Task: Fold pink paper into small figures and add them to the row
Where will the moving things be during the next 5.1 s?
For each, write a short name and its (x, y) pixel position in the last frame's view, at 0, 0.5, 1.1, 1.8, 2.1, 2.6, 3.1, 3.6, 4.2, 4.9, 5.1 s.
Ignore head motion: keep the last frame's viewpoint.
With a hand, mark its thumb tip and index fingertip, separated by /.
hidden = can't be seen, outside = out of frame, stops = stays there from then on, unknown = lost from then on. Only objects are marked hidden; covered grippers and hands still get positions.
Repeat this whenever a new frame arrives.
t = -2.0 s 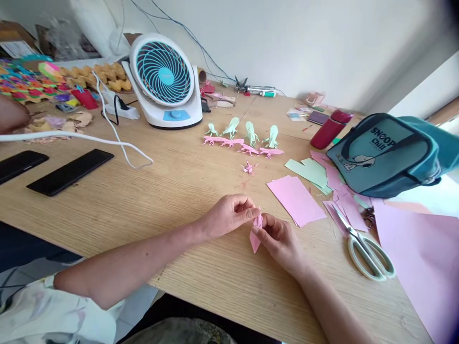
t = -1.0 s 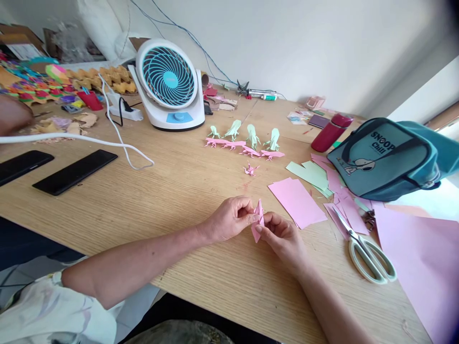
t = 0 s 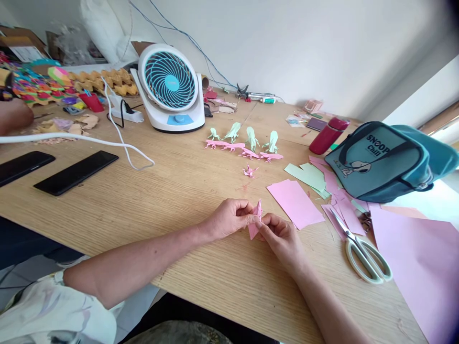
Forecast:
folded pink paper figure: (255, 221) (250, 223) (249, 232) (257, 235) (254, 236) (253, 236) (250, 234) (250, 234) (253, 235) stops
left hand: (264, 218)/(253, 221) (257, 221)/(251, 226) (262, 230)/(249, 231) (258, 238)/(252, 240) (246, 245)/(258, 239) (243, 250)/(253, 243) (245, 249)/(251, 245) (245, 248)/(250, 243) (246, 248)/(253, 243) (246, 248)/(259, 238) (246, 250)/(259, 239)
right hand: (256, 221)/(258, 232) (262, 218)/(261, 217) (260, 226)/(269, 230) (265, 234)/(270, 242) (265, 238)/(263, 241) (258, 237)/(259, 243) (259, 237)/(257, 243) (257, 234)/(256, 243) (262, 249)/(254, 248) (270, 260)/(253, 247) (269, 260)/(253, 245)

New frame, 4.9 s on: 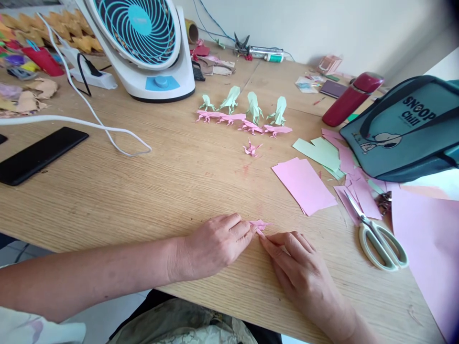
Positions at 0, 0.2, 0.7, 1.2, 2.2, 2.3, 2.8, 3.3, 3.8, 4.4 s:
folded pink paper figure: (257, 226) (258, 225) (259, 226) (261, 228) (261, 228) (262, 228) (253, 231) (245, 239) (249, 231) (249, 228)
left hand: (247, 241)/(263, 229) (248, 243)/(263, 230) (243, 241)/(264, 230) (244, 243)/(267, 232) (247, 247)/(266, 233) (248, 248)/(267, 235) (244, 248)/(264, 236) (247, 243)/(251, 243) (241, 235)/(250, 240) (247, 221)/(242, 219)
right hand: (275, 254)/(256, 240) (275, 253)/(256, 238) (275, 254)/(257, 238) (276, 260)/(262, 246) (280, 265)/(268, 245) (279, 264)/(268, 243) (281, 274)/(270, 253) (256, 258)/(242, 241) (255, 249)/(246, 239) (260, 260)/(242, 238)

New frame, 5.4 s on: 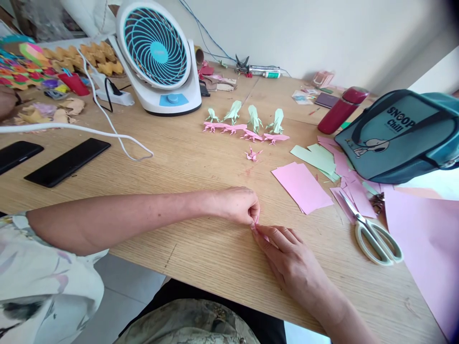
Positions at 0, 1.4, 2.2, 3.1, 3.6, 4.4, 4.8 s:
left hand: (250, 223)/(254, 227) (252, 228)/(252, 229) (244, 234)/(259, 231) (237, 235)/(256, 227) (234, 237)/(253, 229) (241, 225)/(246, 224) (253, 223)/(244, 226)

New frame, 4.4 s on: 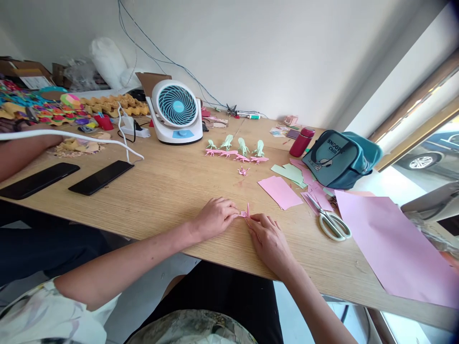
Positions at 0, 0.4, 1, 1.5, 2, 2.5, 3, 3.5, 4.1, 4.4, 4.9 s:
folded pink paper figure: (245, 214) (245, 218) (262, 218) (265, 210) (261, 196) (262, 197) (260, 201) stops
left hand: (238, 215)/(241, 217) (246, 216)/(240, 220) (264, 215)/(256, 213) (273, 208)/(264, 203) (264, 195)/(257, 197) (264, 196)/(260, 200) (266, 196)/(262, 199) (265, 194)/(259, 204) (257, 189)/(252, 204) (264, 197)/(260, 203) (264, 198)/(258, 202)
right hand: (253, 230)/(243, 222) (253, 229)/(243, 223) (265, 220)/(263, 229) (263, 210)/(264, 219) (259, 199)/(259, 206) (261, 202)/(262, 209) (259, 203)/(258, 208) stops

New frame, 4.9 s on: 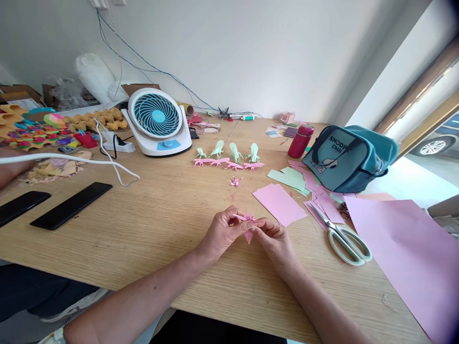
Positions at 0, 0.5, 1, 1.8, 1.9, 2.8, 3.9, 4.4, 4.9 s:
left hand: (256, 222)/(249, 224) (255, 222)/(247, 227) (257, 224)/(252, 234) (253, 220)/(255, 229) (253, 220)/(255, 228) (256, 228)/(252, 232) (252, 232)/(259, 231) (248, 231)/(254, 232) (253, 233)/(252, 235)
right hand: (251, 226)/(249, 232) (254, 226)/(252, 222) (254, 226)/(253, 224) (253, 226)/(252, 226) (253, 226)/(252, 226) (255, 228)/(254, 230) (255, 229)/(256, 234) (259, 225)/(255, 238) (255, 228)/(256, 240)

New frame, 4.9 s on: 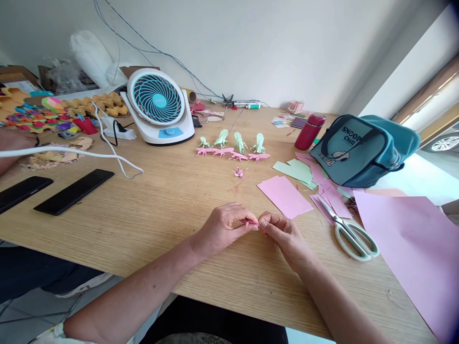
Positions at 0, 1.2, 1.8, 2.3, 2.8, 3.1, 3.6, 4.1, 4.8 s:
right hand: (260, 220)/(260, 232) (258, 228)/(259, 234) (258, 228)/(260, 235) (257, 231)/(259, 236) (256, 231)/(259, 237) (255, 232)/(259, 238) (258, 232)/(258, 236) (256, 235)/(258, 236) (259, 236)/(261, 241)

